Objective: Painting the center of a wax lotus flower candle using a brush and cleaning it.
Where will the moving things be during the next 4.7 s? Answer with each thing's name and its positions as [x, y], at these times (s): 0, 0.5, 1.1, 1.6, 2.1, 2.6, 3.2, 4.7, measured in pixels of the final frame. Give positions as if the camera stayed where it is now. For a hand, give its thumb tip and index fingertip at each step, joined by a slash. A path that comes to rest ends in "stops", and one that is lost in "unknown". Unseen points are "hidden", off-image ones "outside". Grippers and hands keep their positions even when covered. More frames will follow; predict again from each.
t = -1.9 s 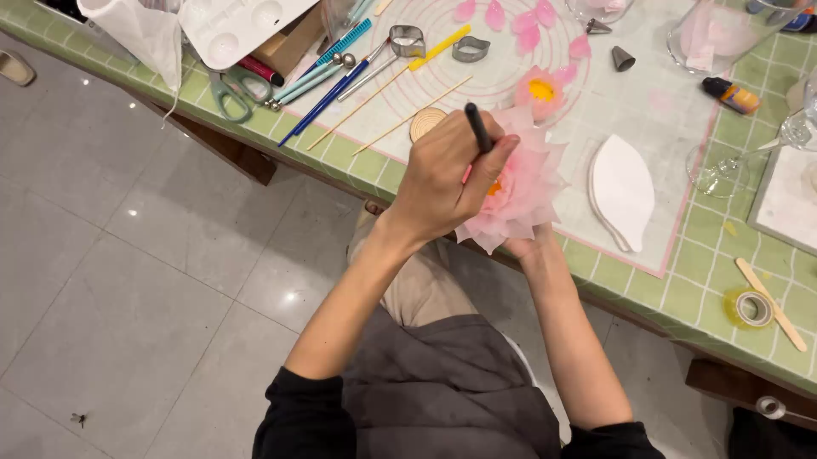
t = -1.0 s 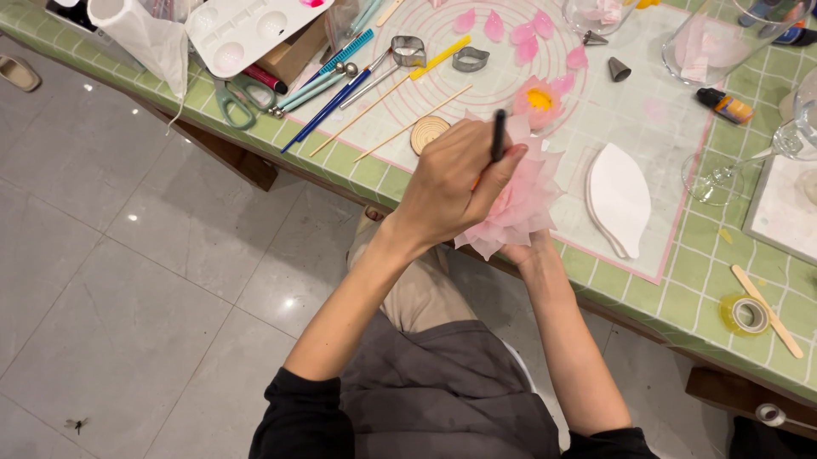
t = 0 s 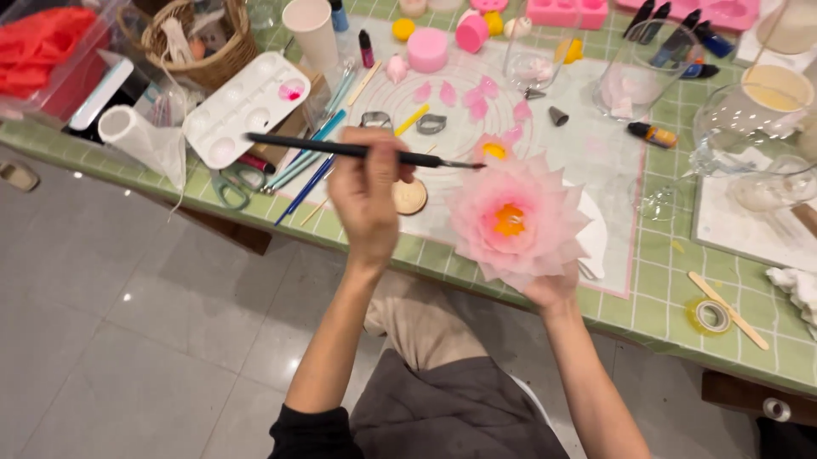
large pink wax lotus candle: [513, 221] [515, 201] [494, 215] [495, 217] [495, 217] [494, 215] stops
black paintbrush: [365, 152] [401, 170] [439, 169] [466, 147] [473, 149] [468, 143] [454, 170] [408, 114]
left hand: [402, 149]/[406, 155] [406, 162]/[417, 164] [463, 166]/[459, 172] [482, 150]/[480, 154] [493, 153]/[486, 159] [483, 142]/[479, 149] [476, 168]/[470, 175] [431, 121]/[434, 120]
right hand: [560, 208]/[513, 184] [541, 173]/[500, 167] [527, 191]/[494, 194] [522, 192]/[491, 194] [521, 191]/[492, 192] [521, 192]/[491, 190] [523, 192]/[490, 191] [531, 188]/[489, 191]

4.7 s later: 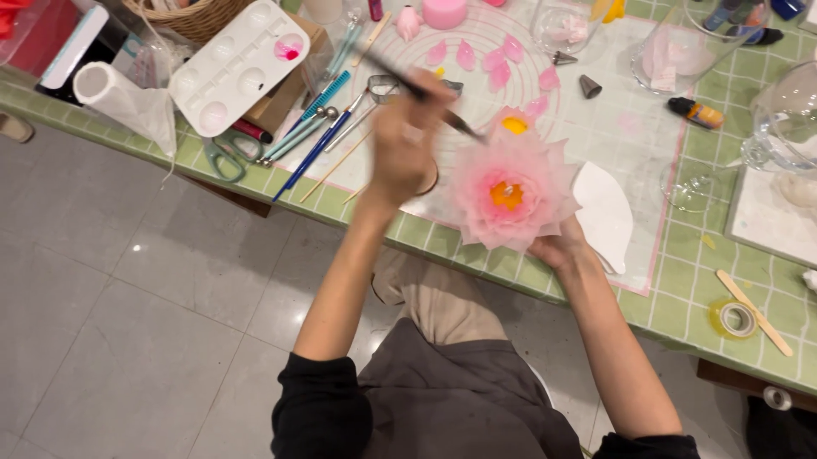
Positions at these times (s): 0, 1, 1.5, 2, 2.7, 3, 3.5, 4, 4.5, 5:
black paintbrush: [419, 92] [201, 29] [218, 42] [237, 12] [375, 161] [415, 159] [469, 196] [485, 201] [437, 227] [452, 224]
left hand: [445, 101]/[448, 99] [205, 18]/[213, 24] [221, 31]/[227, 37] [252, 18]/[242, 16] [404, 155]/[402, 158] [401, 165]/[406, 155] [474, 213]/[475, 190] [492, 217]/[490, 195] [446, 228]/[447, 213] [467, 213]/[467, 209]
right hand: [554, 172]/[507, 171] [537, 181]/[506, 177] [535, 180]/[505, 179] [533, 185]/[506, 181] [538, 175]/[504, 166] [532, 178]/[504, 165] [590, 164]/[505, 155] [533, 197]/[510, 190] [518, 193]/[502, 189] [514, 191]/[499, 185]

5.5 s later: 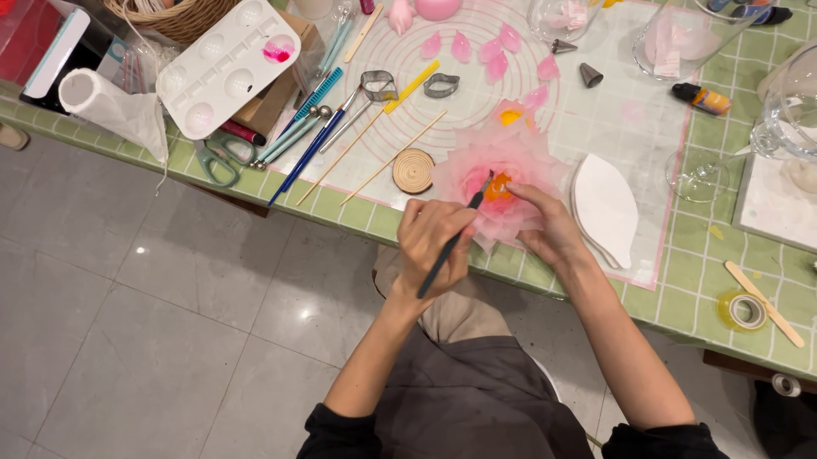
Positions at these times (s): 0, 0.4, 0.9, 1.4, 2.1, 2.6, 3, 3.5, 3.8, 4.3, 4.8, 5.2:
black paintbrush: [456, 235] [472, 226] [465, 234] [456, 225] [454, 214] [450, 211] [468, 205] [460, 203] [461, 197] [452, 182] [452, 175] [458, 180]
left hand: [474, 222]/[471, 213] [490, 215]/[485, 204] [486, 223]/[478, 215] [474, 210]/[465, 207] [474, 199]/[467, 198] [470, 198]/[467, 199] [488, 195]/[478, 194] [483, 189]/[475, 191] [482, 184]/[479, 189] [472, 173]/[471, 177] [467, 166]/[467, 173] [476, 169]/[474, 176]
right hand: [516, 189]/[504, 188] [516, 190]/[501, 186] [512, 191]/[498, 180] [509, 194]/[499, 176] [505, 197]/[501, 173] [503, 197]/[498, 171] [504, 196]/[496, 171] [532, 173]/[505, 170] [533, 172]/[502, 169] [534, 169]/[497, 166] stops

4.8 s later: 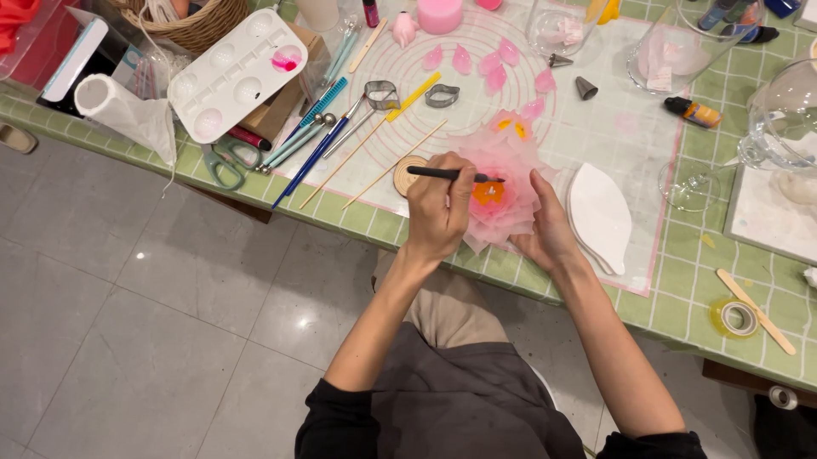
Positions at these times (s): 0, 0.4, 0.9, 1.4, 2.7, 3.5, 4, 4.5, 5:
black paintbrush: [454, 175] [461, 180] [480, 186] [471, 193] [469, 168] [498, 154] [501, 138] [504, 153] [500, 154]
left hand: [470, 167]/[469, 174] [479, 169]/[476, 176] [501, 177]/[494, 184] [494, 182]/[488, 186] [487, 162]/[481, 174] [514, 152]/[500, 158] [515, 139]/[510, 134] [519, 151]/[507, 151] [516, 150]/[497, 160]

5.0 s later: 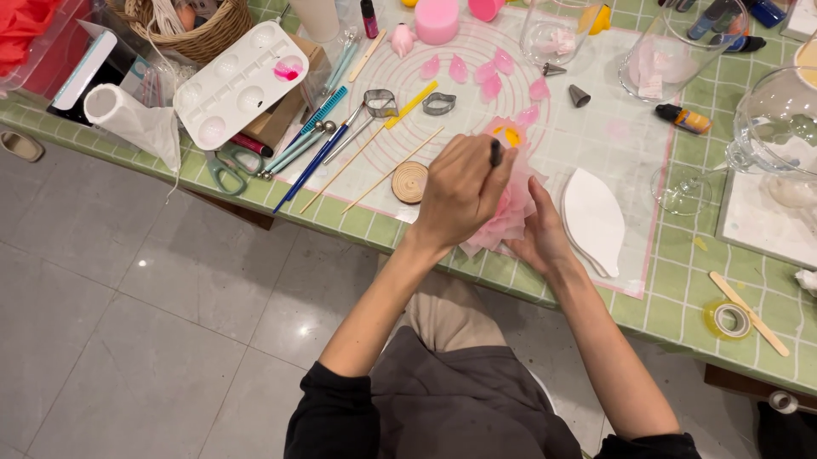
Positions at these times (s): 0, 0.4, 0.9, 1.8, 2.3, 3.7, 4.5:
black paintbrush: [495, 159] [512, 166] [488, 146] [445, 160] [491, 217] [475, 213] [469, 218]
left hand: [511, 155]/[493, 165] [524, 166]/[513, 161] [500, 143]/[495, 141] [462, 151]/[462, 161] [509, 211]/[498, 201] [490, 201]/[484, 193] [485, 204]/[478, 199]
right hand: [534, 180]/[492, 176] [535, 179]/[489, 179] [533, 181]/[492, 178] [582, 165]/[490, 162] [532, 187]/[501, 173] stops

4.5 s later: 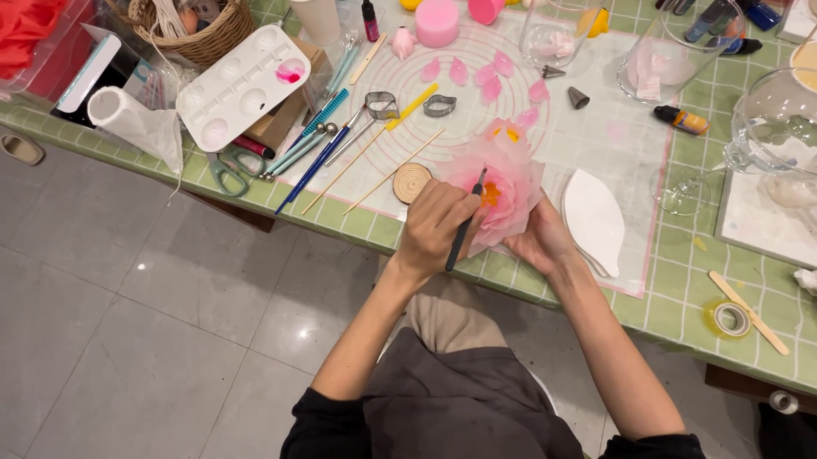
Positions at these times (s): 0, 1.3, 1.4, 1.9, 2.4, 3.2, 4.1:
large pink wax lotus candle: [494, 193] [495, 194] [495, 194] [493, 199] [491, 209] [507, 209] [516, 209]
black paintbrush: [467, 218] [467, 215] [469, 216] [458, 205] [474, 149] [506, 125] [515, 163]
left hand: [484, 205]/[476, 199] [485, 205]/[479, 197] [486, 204]/[481, 195] [478, 190]/[474, 194] [491, 150]/[487, 153] [521, 133]/[520, 125] [532, 164]/[511, 175]

